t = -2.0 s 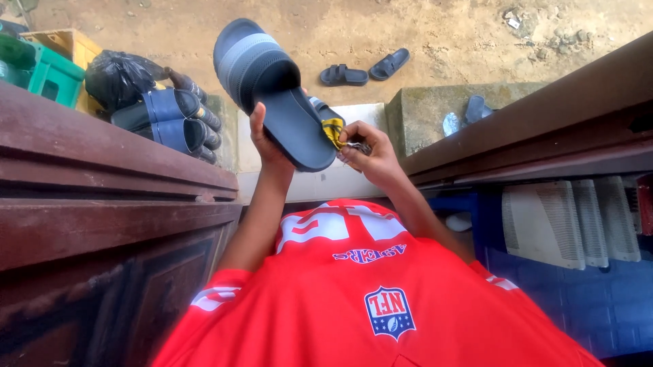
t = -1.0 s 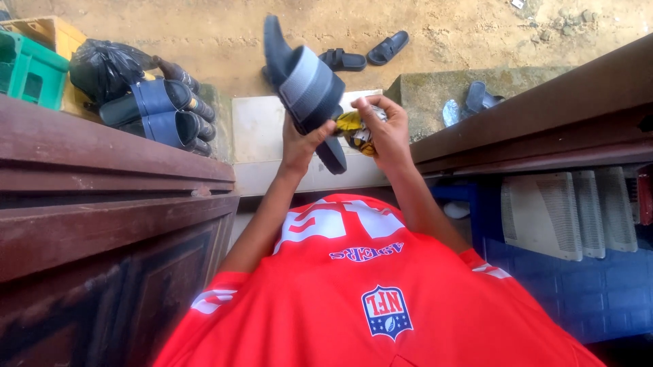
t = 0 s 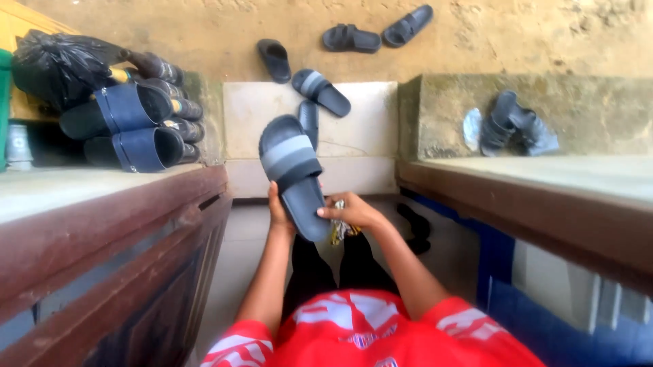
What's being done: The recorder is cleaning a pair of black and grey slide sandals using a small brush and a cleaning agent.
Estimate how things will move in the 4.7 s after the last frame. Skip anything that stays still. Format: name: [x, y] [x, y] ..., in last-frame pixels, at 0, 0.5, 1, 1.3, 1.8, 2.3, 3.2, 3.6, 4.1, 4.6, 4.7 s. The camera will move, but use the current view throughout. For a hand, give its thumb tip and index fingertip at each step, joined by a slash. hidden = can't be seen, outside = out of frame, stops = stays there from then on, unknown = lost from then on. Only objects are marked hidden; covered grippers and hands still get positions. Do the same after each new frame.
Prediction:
black slide sandal with grey striped strap: [294, 176] [298, 149] [290, 141] [290, 146] [293, 153] [297, 154] [292, 158] stops
black slide sandal with grey striped strap: [321, 93] [321, 93] [321, 93] [321, 93] [332, 61] [352, 68] [344, 70] [372, 107] [428, 86] [392, 90] [394, 98]
yellow and black patterned cloth: [341, 224] [335, 162] [316, 138] [332, 142] [340, 83] [349, 89] [387, 132] [440, 217] [525, 221] [383, 152] [383, 152]
left hand: [268, 180]/[307, 171] [273, 145]/[259, 139] [276, 138]/[271, 133] [274, 140]/[269, 136] [277, 148]/[271, 147] [284, 150]/[274, 148] [321, 81]/[326, 63] [367, 127]/[392, 122] [499, 179]/[467, 153] [474, 175]/[463, 160] [470, 171]/[471, 159]
right hand: [320, 212]/[324, 209] [324, 159]/[323, 152] [315, 142]/[313, 136] [327, 134]/[324, 130] [343, 67]/[343, 65] [354, 72]/[353, 66] [392, 91]/[369, 59] [470, 168]/[445, 134] [608, 213]/[625, 164] [497, 158]/[483, 149] [516, 157]/[483, 146]

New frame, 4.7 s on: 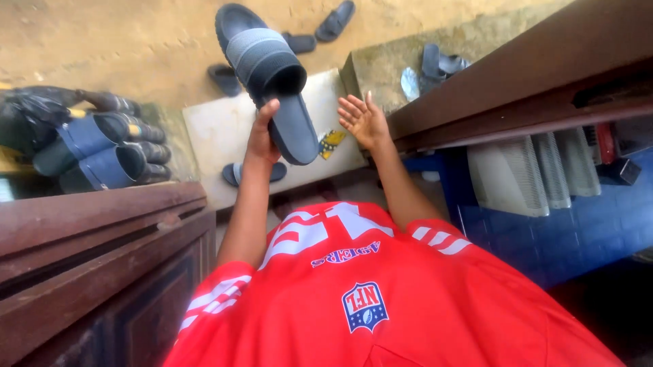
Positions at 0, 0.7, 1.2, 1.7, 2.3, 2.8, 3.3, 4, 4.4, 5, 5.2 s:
black slide sandal with grey striped strap: [270, 85] [284, 82] [277, 86] [291, 75] [322, 108] [336, 94] [343, 95] [325, 86] [299, 98] [294, 109] [310, 106]
yellow and black patterned cloth: [332, 143] [332, 143] [337, 131] [372, 41] [309, 55] [364, 26] [351, 18] [389, 47] [350, 72] [360, 83] [355, 11]
left hand: [276, 103]/[292, 99] [284, 89]/[302, 91] [276, 91]/[292, 93] [293, 80]/[290, 88] [331, 109]/[326, 106] [340, 117]/[335, 113] [347, 119]/[342, 116] [332, 131]/[338, 108] [301, 152]/[347, 100] [282, 149]/[337, 110] [300, 145]/[337, 126]
right hand: [366, 97]/[348, 98] [327, 131]/[335, 138] [327, 110]/[331, 112] [352, 14]/[360, 14] [328, 81]/[315, 73] [373, 45]/[374, 21] [373, 29]/[365, 21] [399, 57]/[395, 48] [363, 80]/[356, 68] [371, 77]/[364, 65] [375, 41]/[374, 27]

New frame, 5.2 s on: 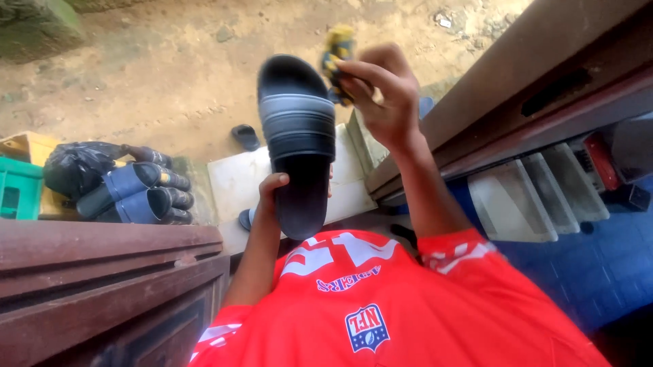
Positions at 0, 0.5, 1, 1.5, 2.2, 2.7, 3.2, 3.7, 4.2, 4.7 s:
black slide sandal with grey striped strap: [298, 145] [326, 155] [328, 150] [326, 149] [310, 140] [288, 137] [289, 143] [287, 133] [283, 121] [282, 112]
yellow and black patterned cloth: [339, 63] [369, 113] [324, 68] [358, 68] [359, 75] [348, 96] [330, 79] [337, 93] [346, 97] [326, 137]
left hand: [284, 179]/[324, 162] [318, 186]/[333, 178] [319, 180]/[340, 176] [319, 179]/[331, 154] [293, 178]/[324, 166] [252, 162]/[325, 157] [254, 161]/[325, 167] [253, 149]/[324, 149] [255, 129]/[316, 116] [261, 118]/[306, 101]
right hand: [348, 77]/[343, 63] [369, 114]/[357, 112] [333, 88]/[324, 84] [362, 84]/[354, 76] [365, 80]/[354, 74] [361, 95]/[347, 83] [328, 99]/[324, 83] [344, 93]/[342, 84] [346, 103]/[345, 94] [326, 153]/[327, 143]

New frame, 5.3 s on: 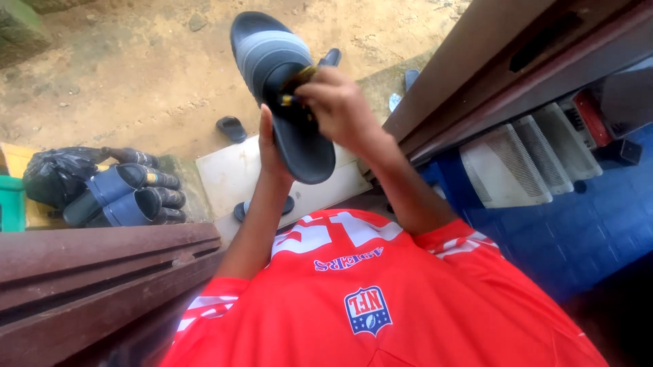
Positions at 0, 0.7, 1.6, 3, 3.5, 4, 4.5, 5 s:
black slide sandal with grey striped strap: [281, 97] [277, 88] [264, 90] [251, 121] [254, 119] [246, 119] [233, 118] [245, 110]
yellow and black patterned cloth: [297, 86] hidden [301, 110] [338, 117] [311, 125] [292, 138] [265, 210] [305, 117]
left hand: [258, 108]/[300, 90] [251, 111]/[282, 86] [285, 112]/[253, 104] [233, 114]/[266, 99] [234, 120]/[271, 90] [227, 125]/[266, 88] [211, 133]/[259, 88] [254, 137]/[275, 116]
right hand: [313, 101]/[303, 90] [284, 108]/[273, 99] [300, 116]/[297, 102] [343, 131]/[337, 126] [321, 140]/[307, 132] [305, 148]/[298, 134] [291, 219]/[277, 213] [310, 135]/[299, 116]

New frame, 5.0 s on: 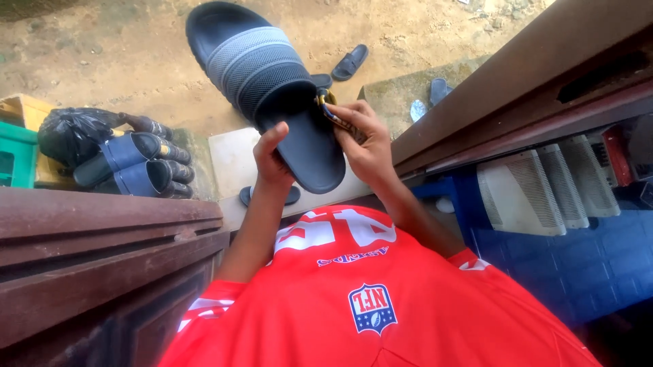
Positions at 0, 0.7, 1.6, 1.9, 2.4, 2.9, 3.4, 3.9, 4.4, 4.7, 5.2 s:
black slide sandal with grey striped strap: [273, 97] [284, 93] [290, 107] [306, 117] [318, 124] [271, 111] [269, 121] [280, 119] [294, 107] [290, 109] [288, 107]
yellow and black patterned cloth: [335, 111] [309, 174] [343, 146] [356, 135] [372, 86] [336, 119] [299, 152] [312, 196] [300, 142] [301, 192] [315, 167]
left hand: [280, 125]/[302, 106] [248, 118]/[315, 97] [268, 136]/[306, 116] [287, 145]/[321, 133] [302, 147]/[326, 139] [236, 135]/[312, 110] [230, 141]/[301, 117] [237, 124]/[304, 100] [260, 115]/[306, 104] [256, 112]/[309, 104] [257, 104]/[298, 93]
right hand: [337, 130]/[329, 109] [330, 188]/[322, 187] [329, 154]/[318, 147] [375, 144]/[369, 143] [377, 86]/[373, 76] [349, 122]/[343, 116] [323, 162]/[308, 162] [338, 196]/[328, 199] [313, 159]/[292, 147] [340, 197]/[317, 200] [331, 185]/[315, 180]

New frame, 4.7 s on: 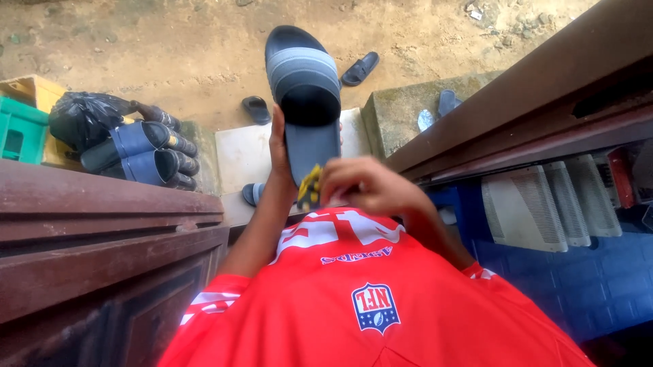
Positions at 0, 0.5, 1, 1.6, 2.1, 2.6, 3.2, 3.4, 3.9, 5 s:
black slide sandal with grey striped strap: [305, 106] [303, 104] [310, 102] [340, 95] [330, 115] [317, 122] [284, 115] [268, 124] [271, 125] [280, 128]
yellow and black patterned cloth: [311, 188] [326, 165] [326, 179] [334, 108] [328, 78] [358, 86] [334, 112] [351, 128] [366, 120] [358, 78]
left hand: [272, 106]/[324, 103] [273, 99]/[314, 90] [292, 110]/[323, 108] [348, 137]/[335, 114] [341, 147]/[331, 120] [306, 152]/[329, 142] [262, 137]/[316, 118] [241, 138]/[308, 107] [242, 141]/[311, 111] [246, 149]/[316, 143]
right hand: [349, 196]/[327, 197] [340, 184]/[326, 177] [343, 192]/[331, 190] [354, 129]/[336, 119] [351, 95]/[330, 87] [367, 98]/[361, 80] [353, 129]/[339, 116] [364, 137]/[353, 128] [379, 111]/[375, 104] [373, 72]/[360, 63]

